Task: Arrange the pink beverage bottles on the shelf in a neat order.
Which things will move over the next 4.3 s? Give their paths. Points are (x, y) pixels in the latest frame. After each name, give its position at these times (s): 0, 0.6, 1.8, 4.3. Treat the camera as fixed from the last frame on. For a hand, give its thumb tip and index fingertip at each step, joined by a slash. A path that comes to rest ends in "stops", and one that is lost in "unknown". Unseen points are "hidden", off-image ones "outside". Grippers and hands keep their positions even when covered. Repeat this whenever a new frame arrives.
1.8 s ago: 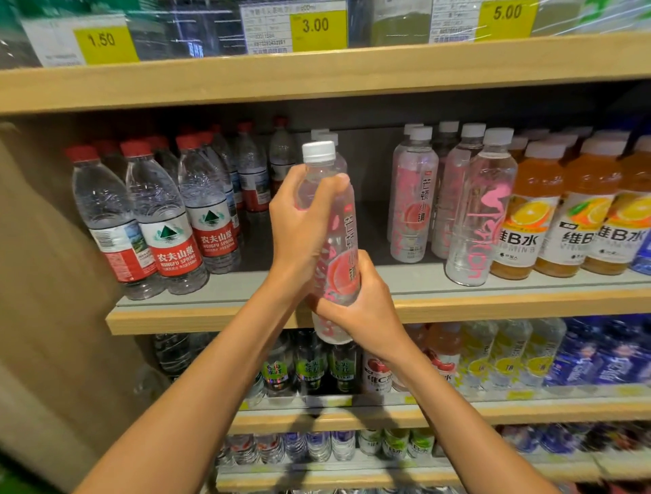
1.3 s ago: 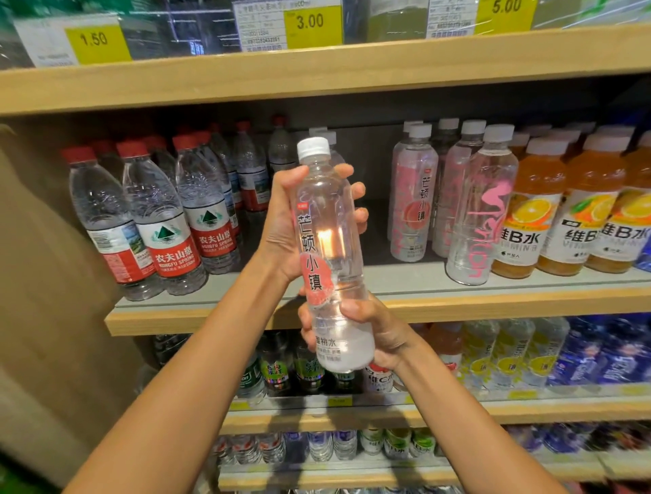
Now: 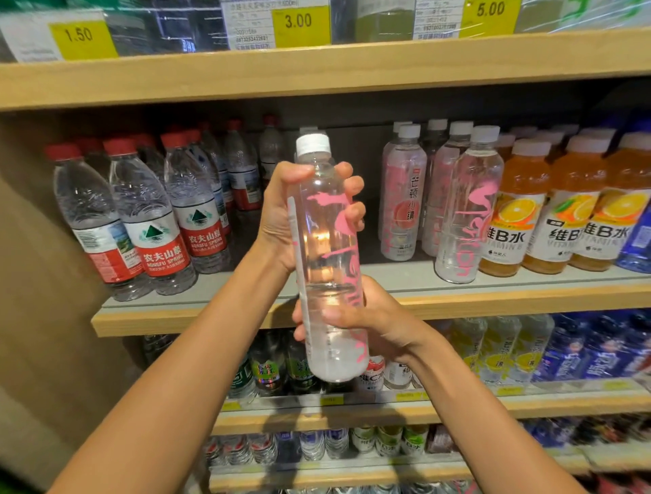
clear pink-label beverage bottle: (328, 260) (406, 212) (416, 203) (415, 206)
clear pink-label beverage bottle: hidden (316, 197) (316, 197) (289, 262)
left hand: (331, 168)/(354, 175) (350, 245)/(354, 242) (351, 312)/(348, 286) (269, 170)/(313, 180)
right hand: (313, 322)/(296, 297) (371, 253)/(393, 226) (397, 251)/(435, 229) (278, 318)/(270, 300)

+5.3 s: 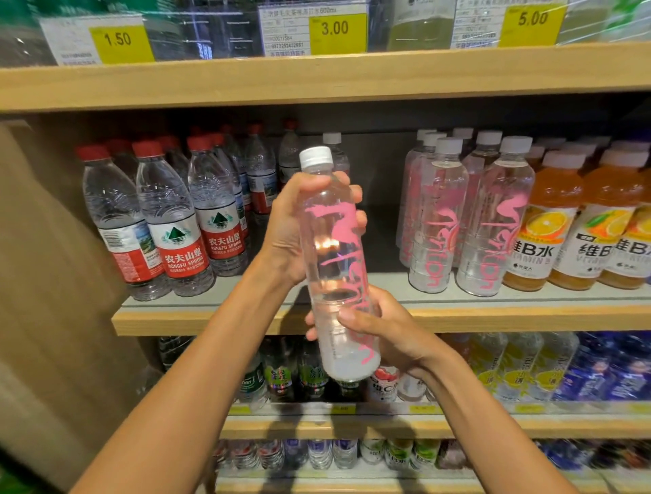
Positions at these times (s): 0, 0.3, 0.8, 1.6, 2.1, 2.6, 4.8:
clear pink-label beverage bottle: (336, 265) (331, 271) (381, 214) (382, 218) (386, 201) stops
clear pink-label beverage bottle: (337, 165) (337, 165) (337, 165) (337, 165) (337, 165) (337, 165) (341, 260)
left hand: (344, 185)/(354, 183) (328, 186)/(356, 191) (320, 283)/(319, 270) (319, 311)/(312, 300) (317, 309)/(315, 295) (317, 309)/(313, 295) (350, 174)/(379, 194)
right hand: (326, 322)/(311, 295) (310, 322)/(315, 296) (347, 250)/(372, 227) (359, 264)/(397, 241) (384, 253)/(388, 247) (325, 243)/(335, 235) (325, 327)/(306, 305)

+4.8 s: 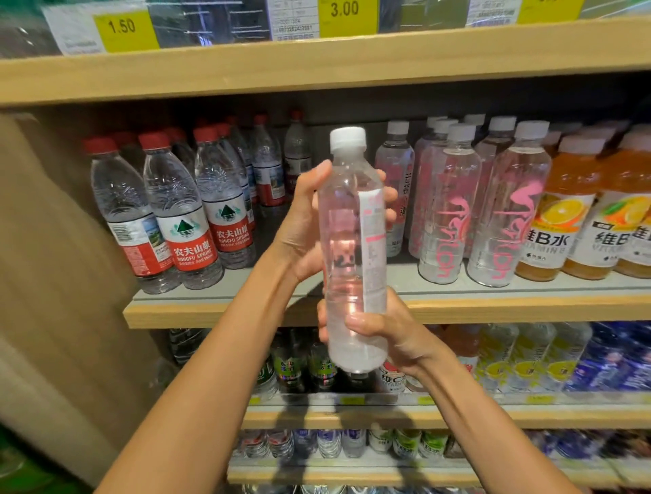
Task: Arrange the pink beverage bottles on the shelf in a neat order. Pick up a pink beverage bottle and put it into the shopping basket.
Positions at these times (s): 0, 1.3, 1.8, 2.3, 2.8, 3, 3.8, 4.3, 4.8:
clear pink-label beverage bottle: (353, 251) outside outside outside outside outside outside outside outside
left hand: (362, 162)/(391, 183) outside outside outside outside outside outside outside outside
right hand: (338, 318)/(317, 297) outside outside outside outside outside outside outside outside

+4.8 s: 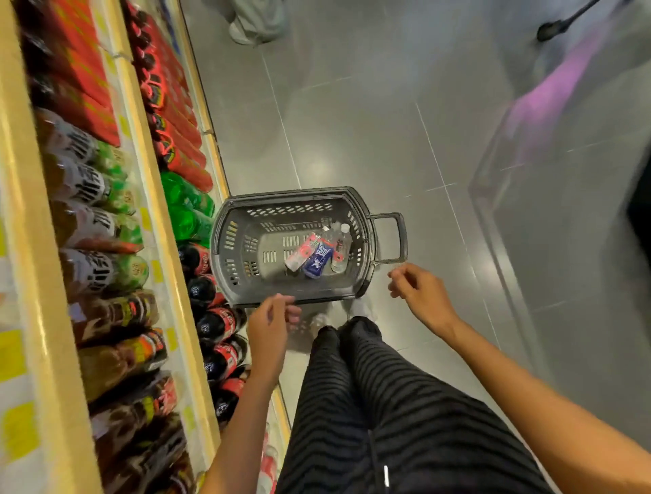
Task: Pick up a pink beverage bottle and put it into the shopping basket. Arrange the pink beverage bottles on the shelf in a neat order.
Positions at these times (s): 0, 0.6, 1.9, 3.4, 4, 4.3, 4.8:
left hand: (278, 298)/(295, 303) (287, 433)/(299, 421) outside unknown
right hand: (393, 273)/(388, 281) (371, 314)/(374, 325) outside unknown

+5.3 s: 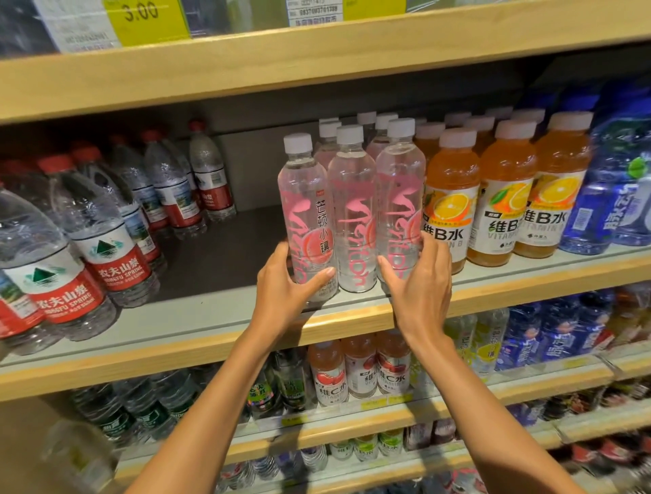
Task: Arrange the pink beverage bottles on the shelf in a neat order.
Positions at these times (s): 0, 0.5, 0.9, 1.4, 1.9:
left hand: (331, 270)/(309, 246) (329, 273)/(315, 250) (321, 273)/(311, 249) (318, 274)/(311, 250) (320, 286)/(303, 257)

